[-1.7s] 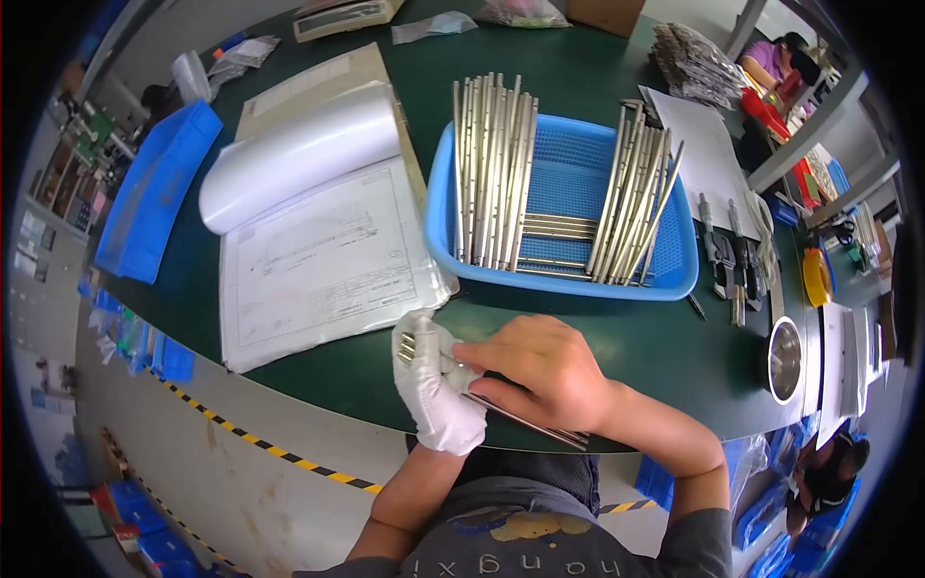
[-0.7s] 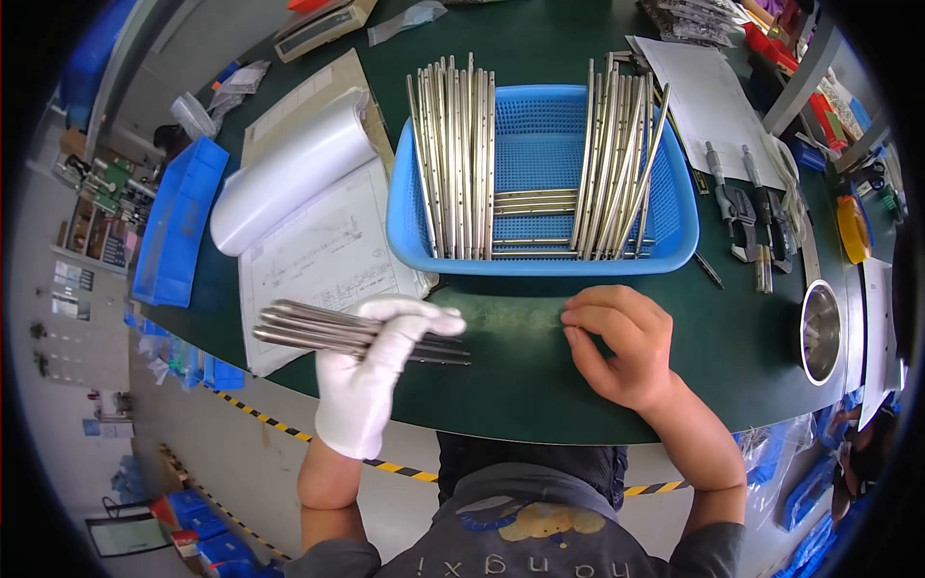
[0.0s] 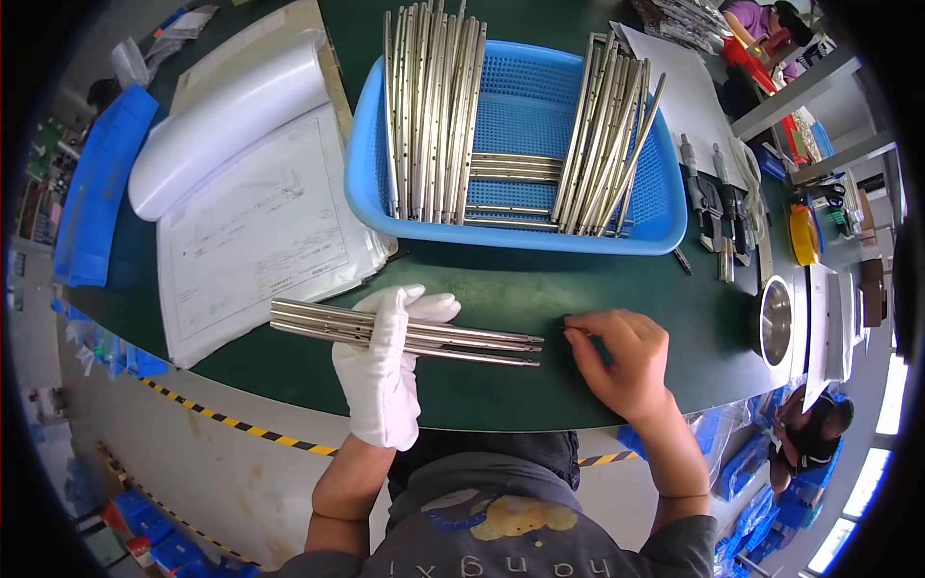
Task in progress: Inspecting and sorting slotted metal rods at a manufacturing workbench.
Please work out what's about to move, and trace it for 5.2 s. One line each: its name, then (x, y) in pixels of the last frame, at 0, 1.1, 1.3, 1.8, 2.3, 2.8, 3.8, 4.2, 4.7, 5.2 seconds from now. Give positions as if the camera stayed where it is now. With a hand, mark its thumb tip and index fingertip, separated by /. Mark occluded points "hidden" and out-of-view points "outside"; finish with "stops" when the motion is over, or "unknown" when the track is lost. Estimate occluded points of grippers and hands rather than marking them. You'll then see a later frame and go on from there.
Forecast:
bundle of slotted metal rods: (406, 334) (416, 341) (412, 343) (413, 345) (412, 342) (412, 343) (412, 344) (415, 343) (425, 346) (425, 354)
thin metal gauge pin: hidden (522, 340) (519, 339) (516, 345) (519, 360) (509, 365) (509, 367) (512, 362) (516, 356) (520, 350)
left hand: (385, 300)/(410, 289) (416, 305)/(427, 305) (407, 305)/(419, 307) (408, 309)/(422, 308) (410, 312)/(426, 304) (416, 317)/(427, 308) (419, 322)/(429, 309) (428, 321)/(436, 310) (444, 325)/(449, 316) (444, 331)/(447, 336)
right hand: (575, 332)/(581, 327) (542, 347)/(550, 340) (538, 342)/(546, 339) (530, 346)/(549, 346) (536, 362)/(547, 365) (513, 371)/(536, 376) (516, 370)/(540, 373) (503, 364)/(523, 367) (507, 357)/(524, 360) (525, 355)/(542, 358)

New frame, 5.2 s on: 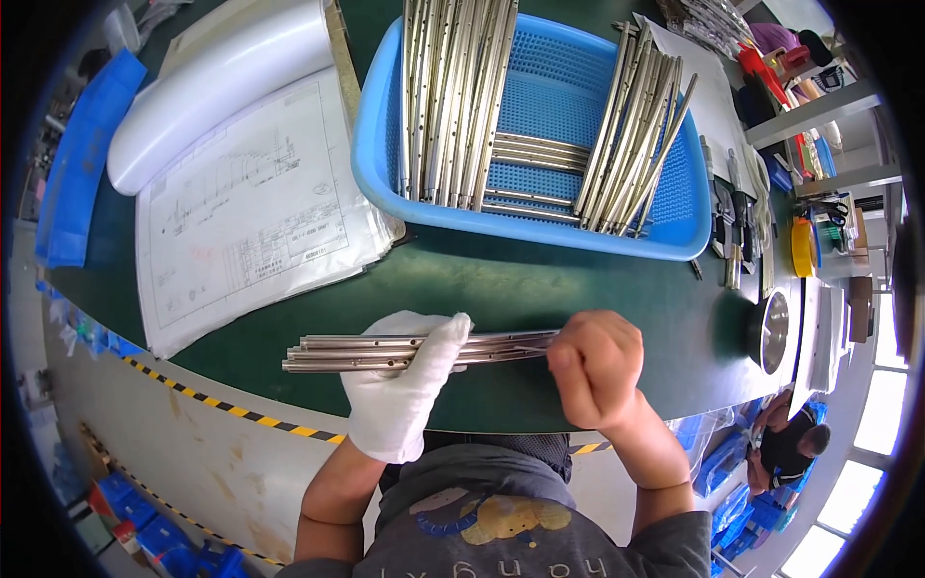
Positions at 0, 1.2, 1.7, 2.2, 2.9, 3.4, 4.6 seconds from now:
thin metal gauge pin: (532, 348) (506, 360) (529, 347) (517, 333) (513, 334) (513, 360) hidden
left hand: (452, 326)/(455, 330) (457, 320)/(453, 313) (451, 323)/(451, 321) (439, 317)/(441, 307) (440, 312)/(439, 305) (445, 311)/(444, 301) (433, 315)/(446, 303)
right hand: (537, 353)/(555, 358) (511, 366)/(537, 368) (542, 356)/(559, 354) (535, 338)/(552, 332) (521, 343)/(545, 344) (517, 367)/(538, 362) (490, 337)/(513, 333)

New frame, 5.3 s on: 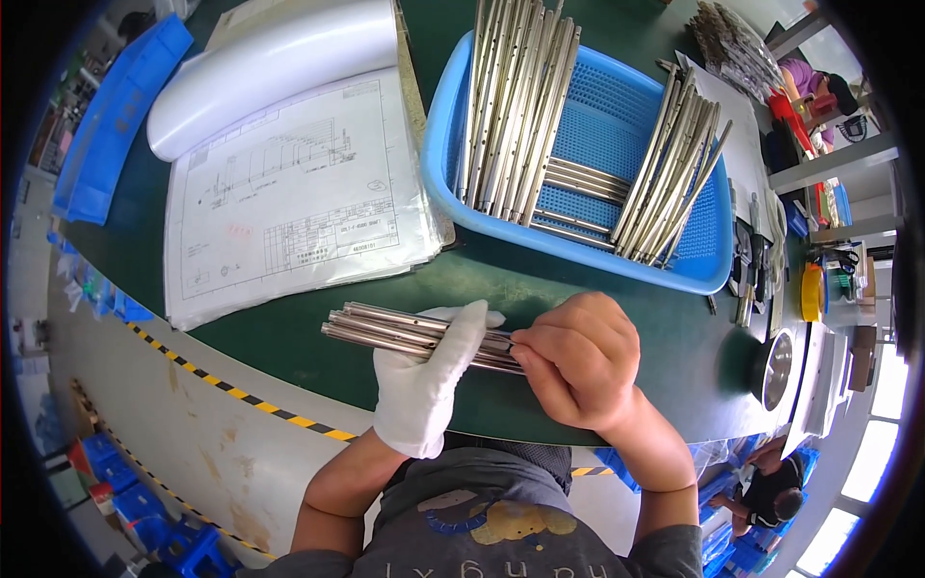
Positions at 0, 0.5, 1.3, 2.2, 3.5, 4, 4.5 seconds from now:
thin metal gauge pin: (504, 340) (498, 351) (493, 348) (501, 352) hidden (456, 353) (458, 356)
left hand: (474, 319)/(484, 310) (433, 300)/(488, 315) (433, 300)/(460, 295) (454, 318)/(472, 305) (439, 321)/(469, 299) (370, 292)/(466, 291) (359, 284)/(468, 292)
right hand: (518, 347)/(532, 339) (506, 359)/(524, 353) (508, 360)/(519, 344) (513, 353)/(524, 350) (488, 366)/(505, 360) (485, 355)/(487, 346) (484, 360)/(482, 348)

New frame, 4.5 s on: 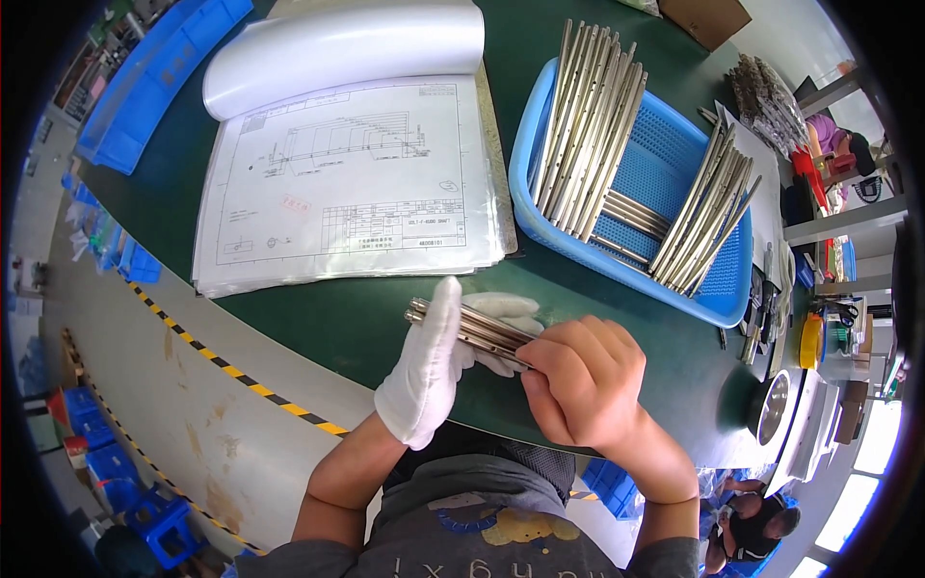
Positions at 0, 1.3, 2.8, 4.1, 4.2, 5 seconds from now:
bundle of slotted metal rods: (513, 344) (499, 336) (514, 362) (484, 351) (483, 354) (552, 345)
thin metal gauge pin: (510, 358) (484, 333) (520, 353) (479, 341) (480, 341) hidden
left hand: (430, 275)/(521, 300) (461, 298)/(499, 311) (447, 297)/(509, 298) (442, 301)/(487, 299) (444, 302)/(485, 302) (510, 285)/(533, 296)
right hand: (531, 365)/(537, 352) (503, 340)/(513, 339) (534, 354)/(549, 346) (498, 347)/(519, 339) (496, 349)/(516, 341) (545, 306)/(544, 310)

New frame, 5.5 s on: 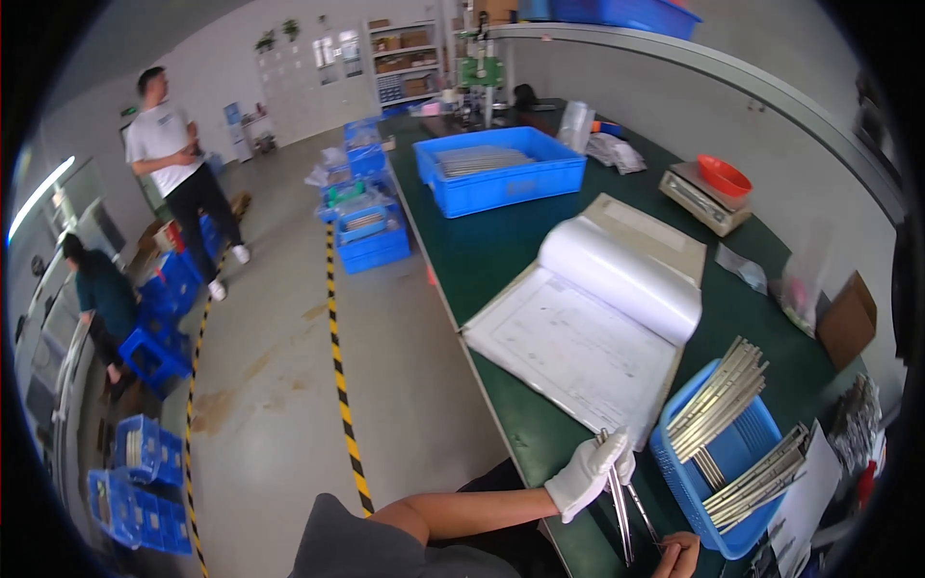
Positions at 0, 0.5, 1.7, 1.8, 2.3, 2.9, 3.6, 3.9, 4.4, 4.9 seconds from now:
bundle of slotted metal rods: (623, 503) (622, 504) (630, 519) (629, 516) (635, 516) (636, 520) (620, 505) (614, 502) stops
thin metal gauge pin: hidden hidden hidden hidden hidden hidden (637, 519) (625, 497) (623, 487) (619, 485)
left hand: (623, 428)/(617, 466) (618, 438)/(638, 434) (619, 451)/(635, 473) (622, 452)/(638, 474) (631, 453)/(644, 475) (632, 458)/(645, 479) (617, 454)/(632, 475) (613, 453)/(630, 474) stops
right hand: (678, 542)/(668, 541) (671, 536)/(657, 539) (653, 562)/(662, 560) (661, 561)/(667, 557) (672, 555)/(698, 534) (671, 553)/(673, 546) (643, 538)/(654, 538) (631, 507)/(641, 506) (631, 501)/(639, 494) (628, 500)/(635, 490)

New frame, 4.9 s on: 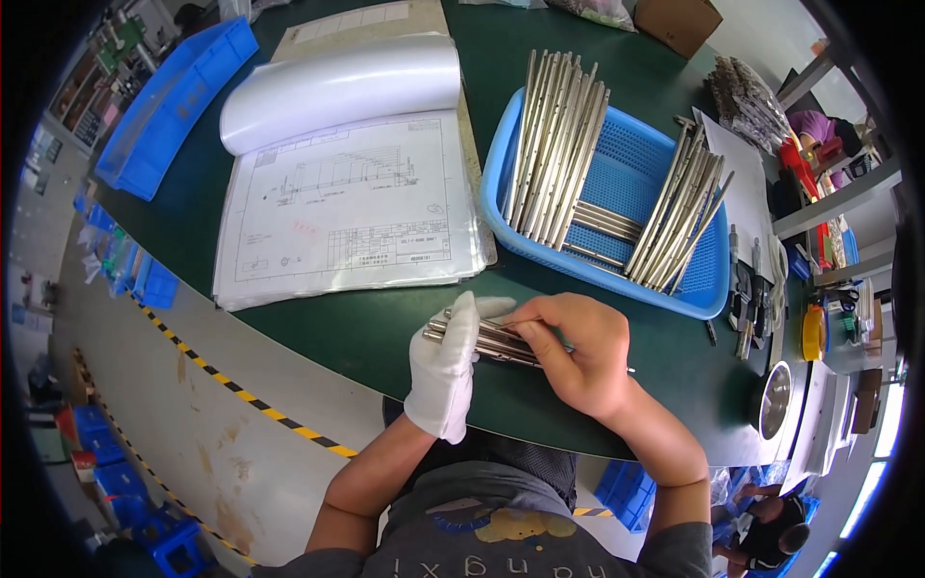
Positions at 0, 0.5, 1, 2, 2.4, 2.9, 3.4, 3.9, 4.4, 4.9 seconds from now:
bundle of slotted metal rods: (509, 344) (515, 349) (516, 336) (605, 202) (582, 189) (489, 138) (599, 150) (586, 151) (571, 140) (576, 141)
thin metal gauge pin: (499, 325) (545, 343) (536, 326) hidden hidden hidden hidden hidden hidden hidden
left hand: (462, 300)/(499, 300) (463, 302)/(502, 306) (465, 286)/(505, 295) (660, 180)/(615, 241) (597, 222)/(573, 252) (512, 217)/(502, 269) (616, 175)/(602, 205) (583, 212)/(569, 167) (610, 208)/(586, 196) (641, 154)/(638, 162)
right hand: (525, 332)/(522, 319) (558, 346)/(561, 340) (562, 333)/(560, 322) (667, 344)/(671, 332) (660, 346)/(666, 333) (638, 357)/(640, 355) (623, 376)/(633, 373) stops

